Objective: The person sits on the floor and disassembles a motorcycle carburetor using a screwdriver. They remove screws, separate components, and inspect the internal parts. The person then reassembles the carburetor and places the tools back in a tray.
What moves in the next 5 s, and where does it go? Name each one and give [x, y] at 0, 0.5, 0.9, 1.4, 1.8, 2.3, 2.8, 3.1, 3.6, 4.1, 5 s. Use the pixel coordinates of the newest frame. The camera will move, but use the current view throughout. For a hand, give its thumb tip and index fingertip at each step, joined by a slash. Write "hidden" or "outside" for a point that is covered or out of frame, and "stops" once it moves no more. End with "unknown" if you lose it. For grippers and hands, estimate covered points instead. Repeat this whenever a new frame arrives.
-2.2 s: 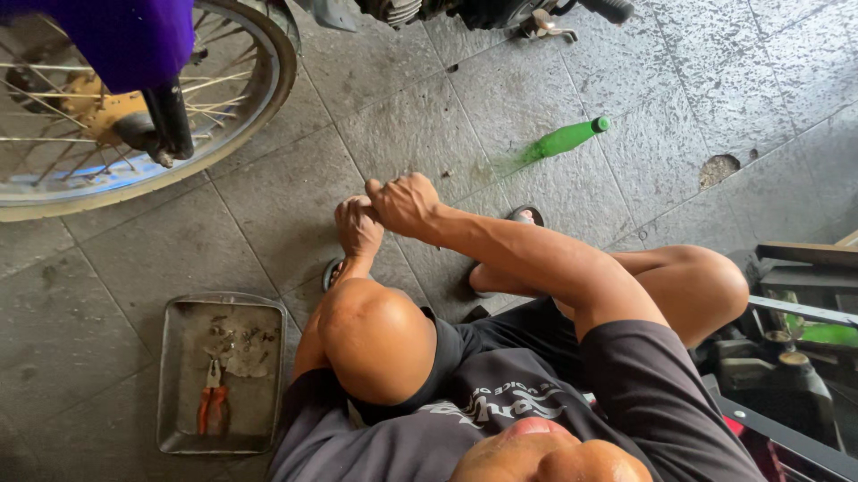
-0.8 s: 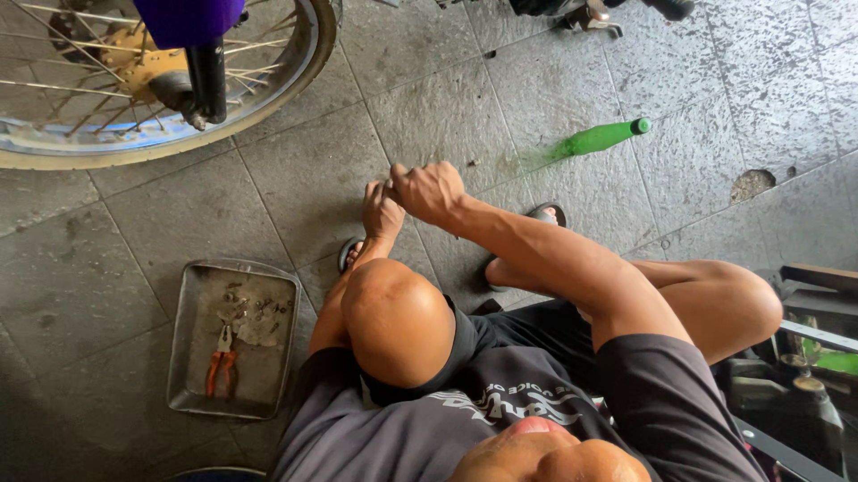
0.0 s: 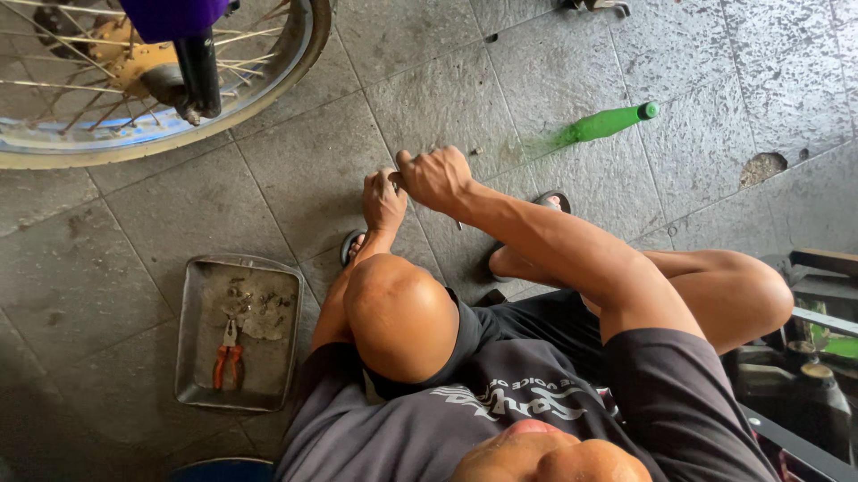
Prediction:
red and black screwdriver: hidden hidden hidden hidden [399, 184] hidden hidden hidden hidden [395, 179] [427, 168]
right hand: [391, 180]/[414, 165] [402, 186]/[396, 164] [396, 184]/[410, 164] [394, 182]/[416, 164] [395, 186]/[394, 154] [398, 184]/[411, 166] [394, 184]/[411, 162] [400, 186]/[413, 163] [399, 178]/[411, 163] [395, 179]/[392, 157] [398, 182]/[384, 169]

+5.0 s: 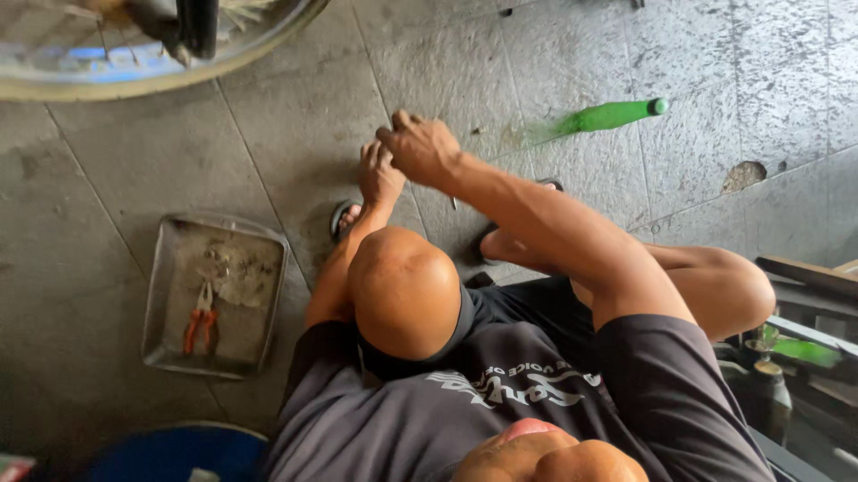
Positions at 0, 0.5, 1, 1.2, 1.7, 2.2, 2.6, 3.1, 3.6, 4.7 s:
grey metal carburetor: hidden [390, 162] [458, 141] [524, 129] [536, 150] [509, 134] [522, 140] [522, 144] [521, 149] [527, 142]
red and black screwdriver: [433, 141] [449, 137] [505, 152] [563, 157] [577, 173] [555, 240] [545, 237] [547, 241] [549, 255] [618, 244]
left hand: [399, 153]/[393, 145] [401, 156]/[372, 136] [465, 123]/[448, 125] [505, 96]/[504, 118] [517, 123]/[532, 123] [478, 110]/[494, 111] [483, 118]/[495, 120] [481, 123]/[504, 118] [481, 132]/[506, 105] [499, 118]/[511, 101]
right hand: [399, 153]/[386, 137] [448, 152]/[459, 140] [490, 160]/[480, 157] [532, 156]/[532, 155] [539, 189]/[562, 156] [562, 272]/[570, 231] [551, 266]/[557, 226] [553, 272]/[560, 232] [548, 283]/[559, 243] [605, 265]/[607, 240]

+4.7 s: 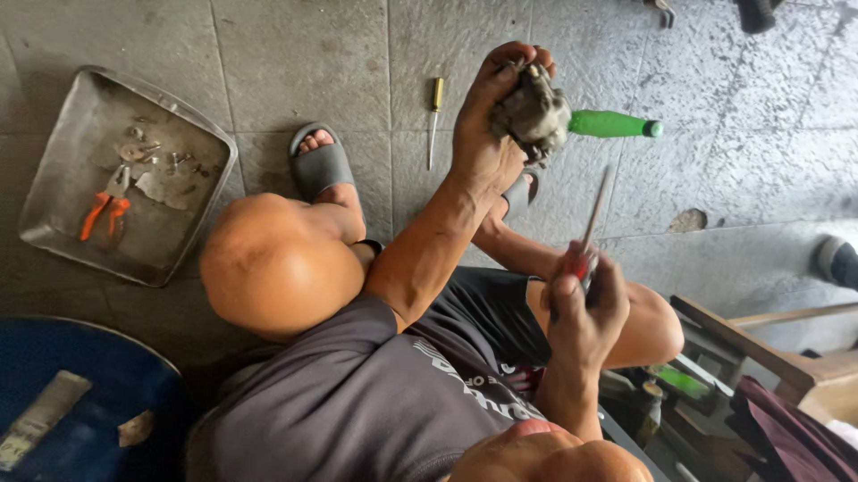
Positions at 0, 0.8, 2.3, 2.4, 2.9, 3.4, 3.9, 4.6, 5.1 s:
grey metal carburetor: [532, 114] [543, 112] [583, 147] [582, 147] [564, 126] [550, 128] [560, 133] [566, 144] [604, 166]
red and black screwdriver: [583, 248] [555, 242] [546, 278] [546, 281] [546, 265] [548, 260] [551, 272] [549, 287] [656, 213]
left hand: [512, 76]/[531, 62] [532, 68]/[554, 60] [586, 120]/[598, 85] [584, 120]/[594, 91] [554, 89]/[570, 64] [534, 88]/[552, 72] [557, 148]/[568, 83] [549, 163]/[556, 95] [583, 176]/[612, 106]
right hand: [565, 265]/[573, 241] [539, 272]/[575, 251] [532, 298]/[560, 272] [535, 301]/[557, 271] [539, 294]/[566, 259] [538, 296]/[571, 257] [538, 295]/[573, 269] [533, 309]/[567, 279] [594, 214]/[619, 206]

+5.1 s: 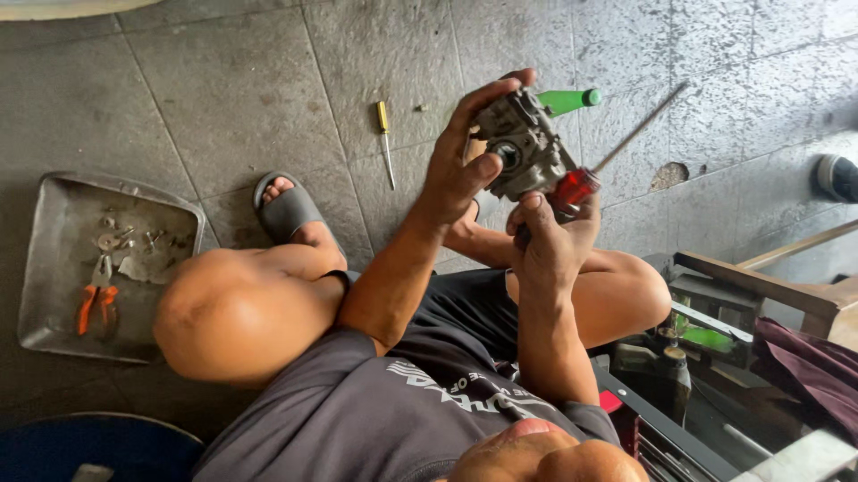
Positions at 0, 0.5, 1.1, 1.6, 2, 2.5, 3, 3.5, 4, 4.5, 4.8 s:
grey metal carburetor: [523, 145] [477, 127] [464, 129] [483, 160] [534, 154] [505, 142] [499, 149] [507, 158] [461, 114] [456, 59] [374, 19]
red and black screwdriver: [590, 177] [500, 233] [484, 243] [494, 274] [541, 267] [551, 261] [543, 259] [552, 274] [559, 208] [393, 138] [271, 140]
small yellow screwdriver: [386, 142] [386, 142] [386, 142] [386, 142] [386, 142] [386, 142] [386, 142] [386, 142] [386, 142] [375, 117] [236, 147]
left hand: [495, 160]/[509, 87] [445, 90]/[464, 79] [415, 88]/[452, 76] [446, 119]/[476, 114] [515, 121]/[524, 108] [519, 132]/[507, 96] [515, 141]/[503, 100] [534, 169]/[517, 124] [500, 104]/[464, 70] [493, 68]/[461, 28] [411, 31]/outside
right hand: [531, 193]/[556, 179] [501, 264]/[521, 222] [485, 277]/[500, 234] [492, 295]/[516, 269] [535, 293]/[549, 257] [543, 289]/[571, 255] [532, 285]/[562, 252] [539, 295]/[570, 274] [540, 219]/[544, 199] [383, 129]/[392, 127] [279, 163]/[267, 147]

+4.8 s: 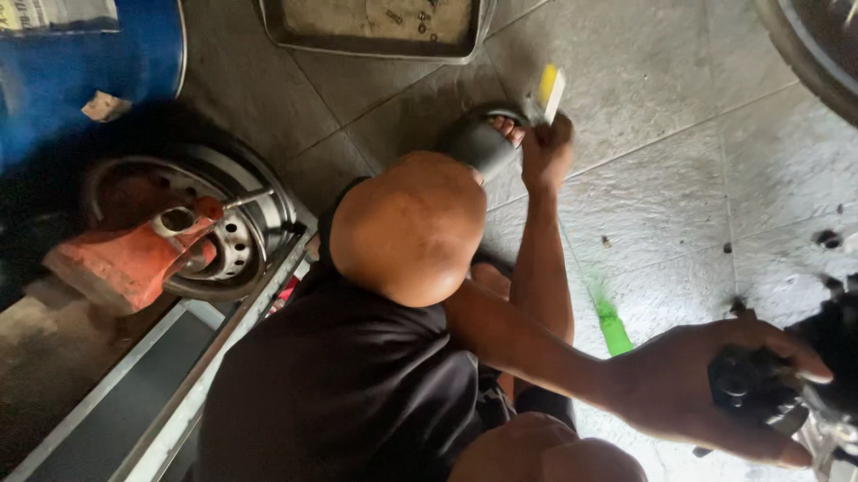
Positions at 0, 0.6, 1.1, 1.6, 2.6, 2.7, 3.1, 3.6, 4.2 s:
grey metal carburetor: [755, 386] [744, 351] [665, 323] [665, 291] [664, 371] [665, 365] [694, 430] outside outside
red and black screwdriver: [552, 114] [588, 86] [647, 247] [642, 201] [642, 201] [642, 201] [642, 201] hidden hidden
small yellow screwdriver: [547, 94] [585, 67] [660, 249] [647, 194] [647, 194] [647, 194] [647, 194] [647, 194] hidden
metal parts tray: [373, 19] [501, 22] [653, 182] [667, 185] [667, 185] [667, 185] [667, 185] [667, 185] hidden
green plastic bottle: [615, 335] [615, 335] [615, 335] [615, 335] [666, 382] [679, 389] [711, 422] [711, 422] hidden
left hand: [757, 452]/[772, 384] [774, 416]/[781, 332] [672, 352]/[697, 301] [679, 292]/[710, 252] [676, 380]/[706, 350] [677, 374]/[706, 345] [691, 438]/[718, 416] outside outside
right hand: [528, 128]/[545, 111] [562, 84]/[564, 91] [627, 235]/[629, 240] [583, 254]/[598, 249] [677, 352]/[674, 370] [691, 360]/[685, 376] [687, 375]/[687, 407] outside outside

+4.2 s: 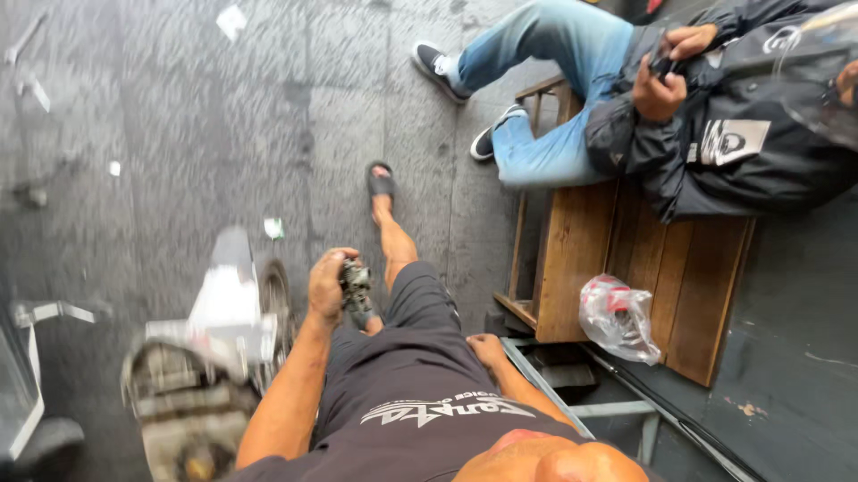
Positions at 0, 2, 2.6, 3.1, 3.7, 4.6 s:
grey metal carburetor: [355, 289] outside outside outside outside outside
left hand: [342, 251]/[355, 249] outside outside outside outside outside

